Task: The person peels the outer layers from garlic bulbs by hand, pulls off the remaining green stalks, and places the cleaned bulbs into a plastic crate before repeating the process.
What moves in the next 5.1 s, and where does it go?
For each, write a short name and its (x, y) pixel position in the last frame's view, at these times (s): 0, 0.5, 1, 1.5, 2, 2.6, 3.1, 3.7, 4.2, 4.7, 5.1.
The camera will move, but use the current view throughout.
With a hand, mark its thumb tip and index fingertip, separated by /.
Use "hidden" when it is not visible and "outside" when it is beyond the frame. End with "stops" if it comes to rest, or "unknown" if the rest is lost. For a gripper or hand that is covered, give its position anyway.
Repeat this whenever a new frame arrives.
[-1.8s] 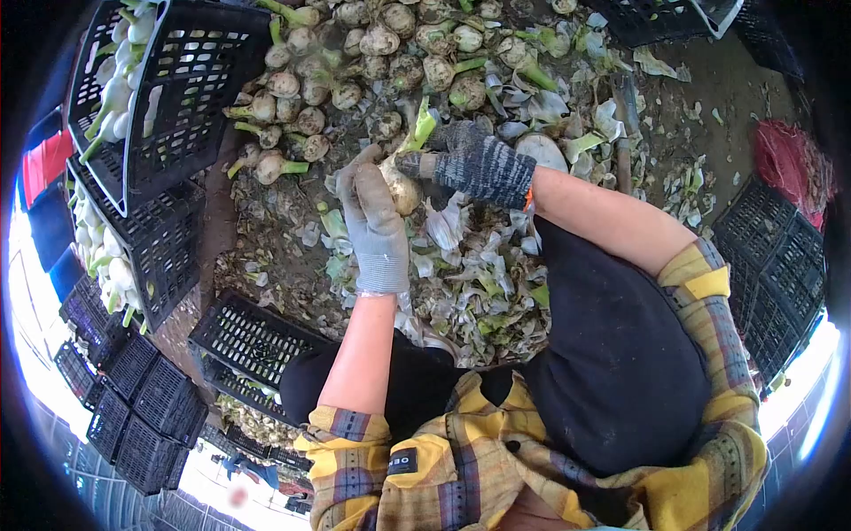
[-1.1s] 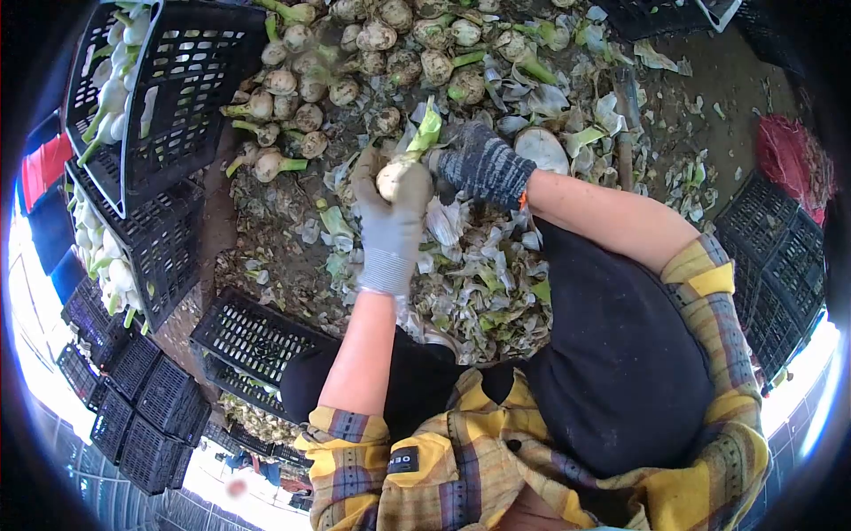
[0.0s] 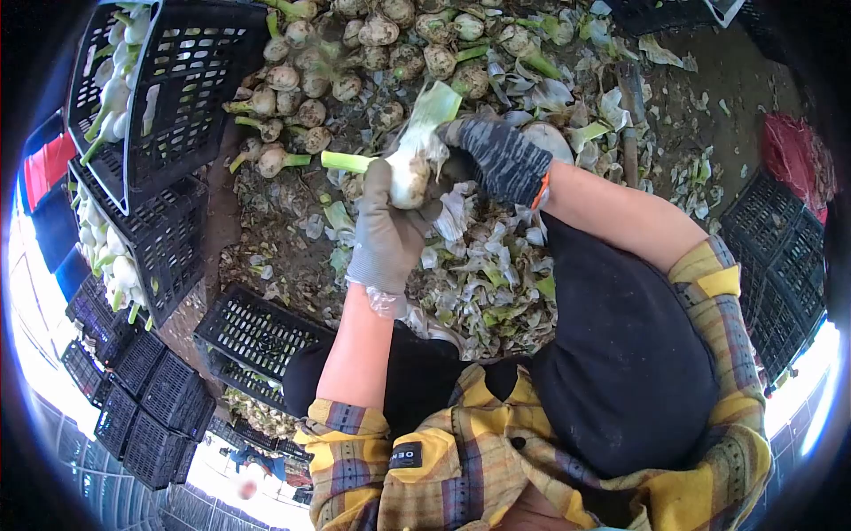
garlic bulb with green stalk: (406, 178) (375, 180) (384, 188) (404, 192) (395, 173) (394, 181) (395, 164) (378, 191) (365, 200) (392, 182) (379, 184)
left hand: (380, 164)/(411, 153) (350, 162)/(367, 154) (339, 157)/(370, 146) (370, 167)/(385, 148) (375, 156)/(377, 147) (359, 153)/(377, 148) (362, 156)/(380, 147) (334, 171)/(364, 161) (325, 175)/(346, 167) (364, 160)/(380, 154) (338, 165)/(369, 157)
right hand: (441, 137)/(430, 149) (458, 107)/(440, 115) (424, 174)/(422, 165) (427, 177)/(423, 178) (425, 184)/(418, 156) (419, 167)/(422, 148) (426, 138)/(425, 144) (410, 175)/(389, 132) (413, 189)/(418, 174) (404, 186)/(402, 159) (421, 174)/(417, 154)

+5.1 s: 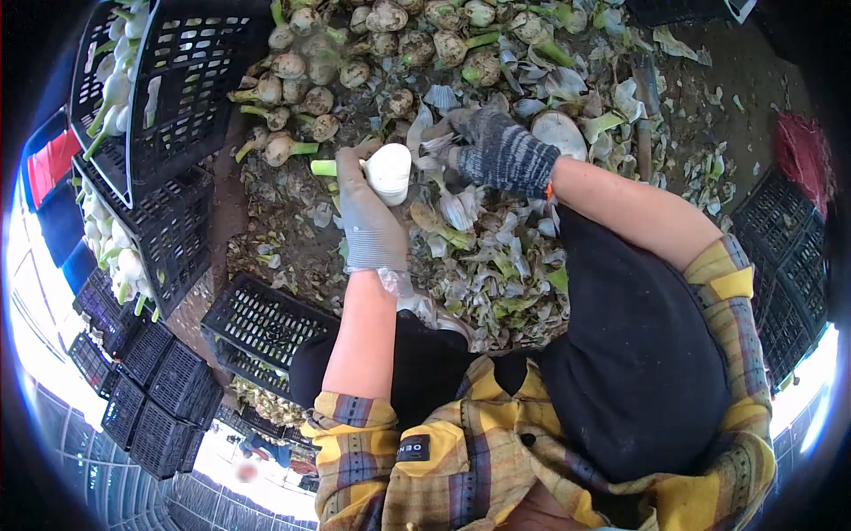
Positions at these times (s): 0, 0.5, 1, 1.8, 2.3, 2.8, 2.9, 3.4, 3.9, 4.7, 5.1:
garlic bulb with green stalk: (388, 173) (347, 166) (99, 107) hidden hidden hidden hidden hidden hidden hidden hidden
garlic bulb with green stalk: (481, 68) (481, 68) (493, 59) (405, 170) (409, 176) (409, 179) (409, 179) (403, 167) (432, 171) (417, 169) (379, 172)
left hand: (345, 153)/(378, 145) (302, 149)/(341, 135) (114, 208)/(147, 159) (378, 158)/(379, 138) (384, 161)/(388, 142) (391, 161)/(383, 149) (390, 160)/(386, 147) (389, 147)/(399, 141) (407, 152)/(423, 147) (390, 150)/(404, 149) (348, 158)/(367, 147)
right hand: (431, 163)/(428, 141) (466, 163)/(459, 148) (488, 96)/(479, 47) (429, 152)/(423, 139) (425, 161)/(433, 153) (431, 161)/(440, 155) (440, 167)/(442, 158) (443, 148)/(438, 142) (449, 139)/(441, 132) (446, 157)/(439, 154) (472, 160)/(471, 154)

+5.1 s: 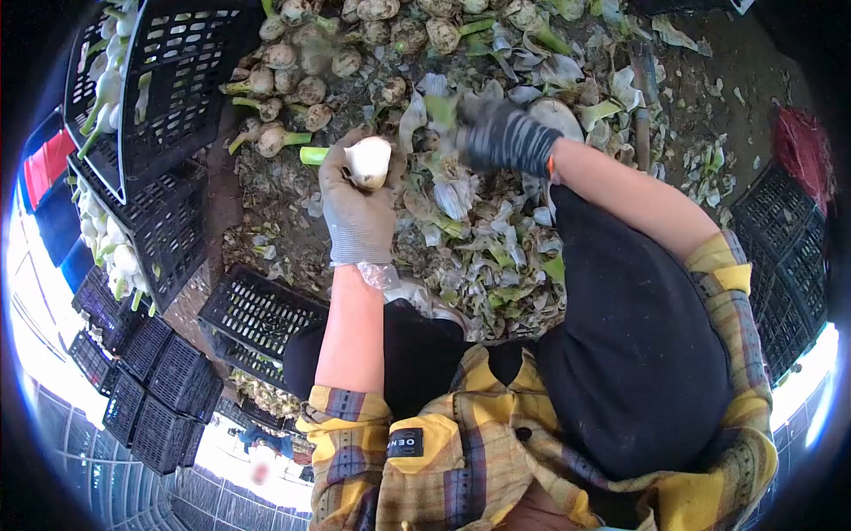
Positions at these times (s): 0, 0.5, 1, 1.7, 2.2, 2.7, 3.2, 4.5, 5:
garlic bulb with green stalk: (368, 161) (405, 174) (406, 168) (407, 167) (409, 155) (402, 154) (398, 156) (109, 96) hidden
left hand: (336, 147)/(357, 135) (360, 140)/(396, 137) (386, 150)/(379, 134) (398, 152)/(384, 128) (380, 138)/(378, 127) (373, 138)/(374, 129) (371, 147)/(365, 130) (75, 138)/(104, 85) (375, 156)/(400, 146)
right hand: (465, 147)/(464, 142) (425, 166)/(420, 169) (428, 163)/(430, 143) (424, 158)/(439, 148) (434, 130)/(430, 118) (423, 146)/(416, 123) (451, 88)/(449, 90) (480, 125)/(472, 106) (558, 60)/(568, 33)

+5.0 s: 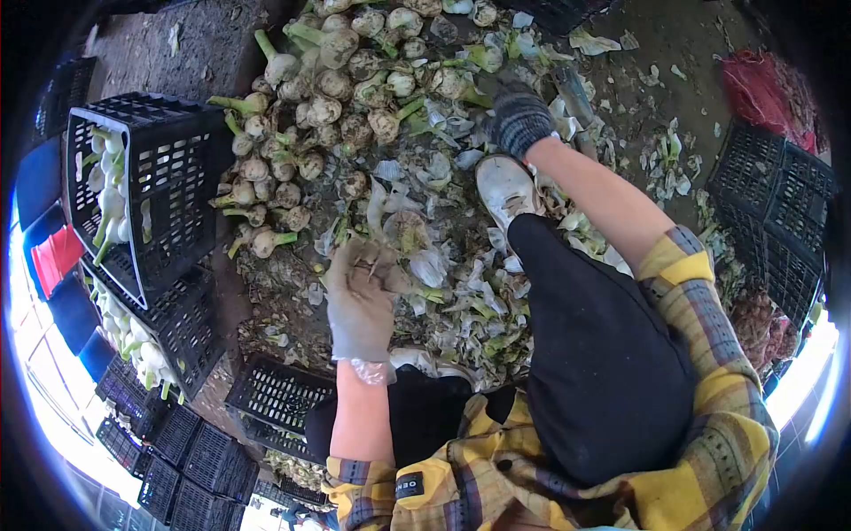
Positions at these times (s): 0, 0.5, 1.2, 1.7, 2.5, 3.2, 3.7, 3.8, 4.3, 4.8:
garlic bulb with green stalk: (383, 125) (383, 125) (391, 155) (355, 254) (369, 253) (370, 253) (366, 243) (375, 244) (382, 242) (372, 247)
left hand: (341, 257)/(359, 244) (363, 240)/(378, 227) (360, 240)/(360, 227) (321, 243)/(333, 230) (348, 248)/(334, 235) (344, 239)/(360, 229) (340, 238)/(364, 228) (336, 238)/(365, 229) (350, 235)/(373, 225) (340, 237)/(359, 230)
right hand: (486, 118)/(490, 88) (464, 173)/(471, 163) (422, 153)/(413, 136) (385, 198)/(377, 198) (382, 240)/(387, 235) (392, 239)/(394, 228) (394, 226)/(396, 213) (392, 223)/(393, 214) (398, 216)/(396, 217) (390, 223)/(382, 226)

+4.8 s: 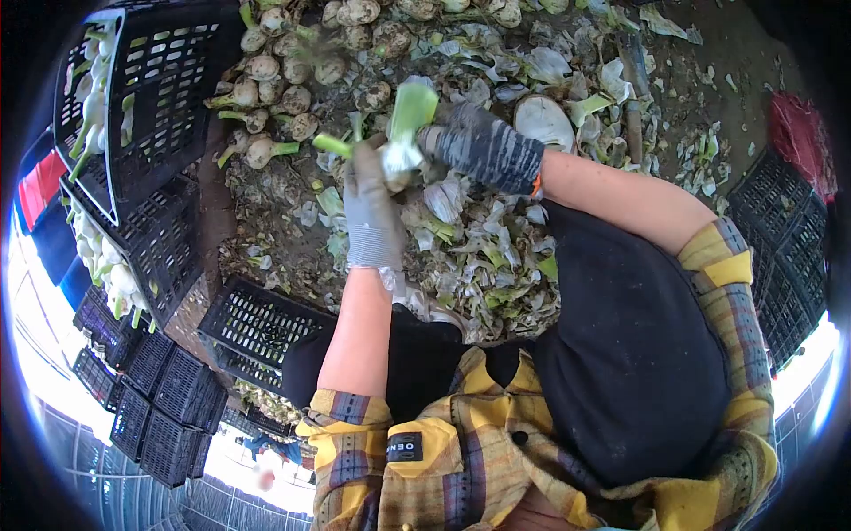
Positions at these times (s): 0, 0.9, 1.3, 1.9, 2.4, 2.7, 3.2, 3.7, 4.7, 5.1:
garlic bulb with green stalk: (395, 162) (403, 186) (405, 181) (393, 159) (391, 165) (386, 165) (394, 172) (398, 173) (362, 173) (124, 148)
left hand: (361, 143)/(382, 140) (359, 168)/(370, 156) (374, 165)/(373, 157) (364, 141)/(375, 134) (359, 145)/(373, 131) (351, 146)/(373, 134) (355, 146)/(378, 135) (362, 145)/(386, 138) (327, 161)/(352, 146) (104, 175)/(131, 112)
right hand: (427, 136)/(414, 139) (419, 169)/(420, 172) (427, 161)/(430, 155) (426, 127)/(416, 125) (413, 155)/(408, 146) (431, 121)/(430, 120) (406, 144)/(403, 161) (414, 155)/(407, 160) (433, 151)/(433, 132) (430, 140)/(429, 120)

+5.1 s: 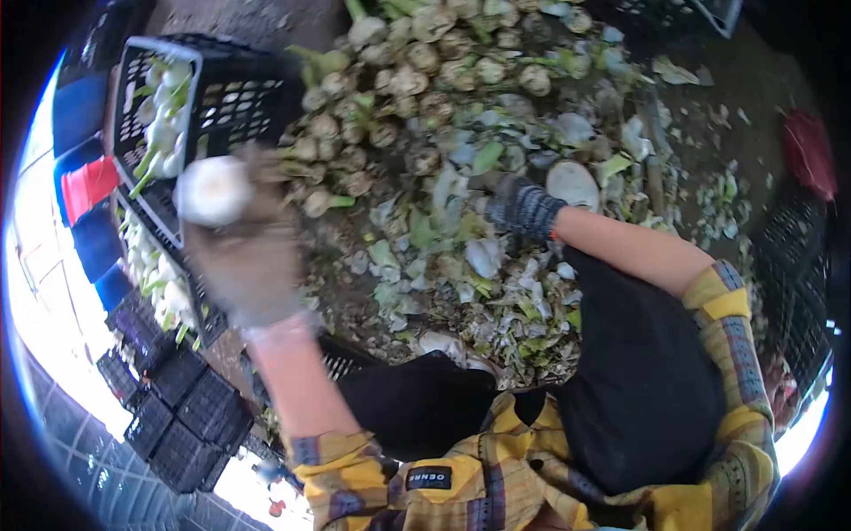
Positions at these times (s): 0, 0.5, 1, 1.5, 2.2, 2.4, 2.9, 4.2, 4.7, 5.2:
garlic bulb with green stalk: (535, 80) (508, 119) (478, 166) (444, 218) (452, 222) (452, 222) (455, 218) (455, 218) (456, 210) (464, 221)
left hand: (193, 210)/(220, 161) (413, 226)/(438, 216) (440, 214)/(454, 202) (424, 214)/(416, 197) (451, 216)/(437, 198) (448, 221)/(435, 197) (462, 211)/(438, 192) (454, 206)/(452, 197) (434, 206)/(458, 199) (461, 209)/(459, 202)
right hand: (472, 205)/(471, 186) (537, 91)/(523, 60) (524, 116)/(532, 94) (459, 199)/(461, 208) (480, 211)/(476, 209) (483, 214)/(481, 209) (486, 210)/(489, 203) (500, 203)/(495, 202) (496, 183)/(487, 184) (485, 202)/(478, 203)

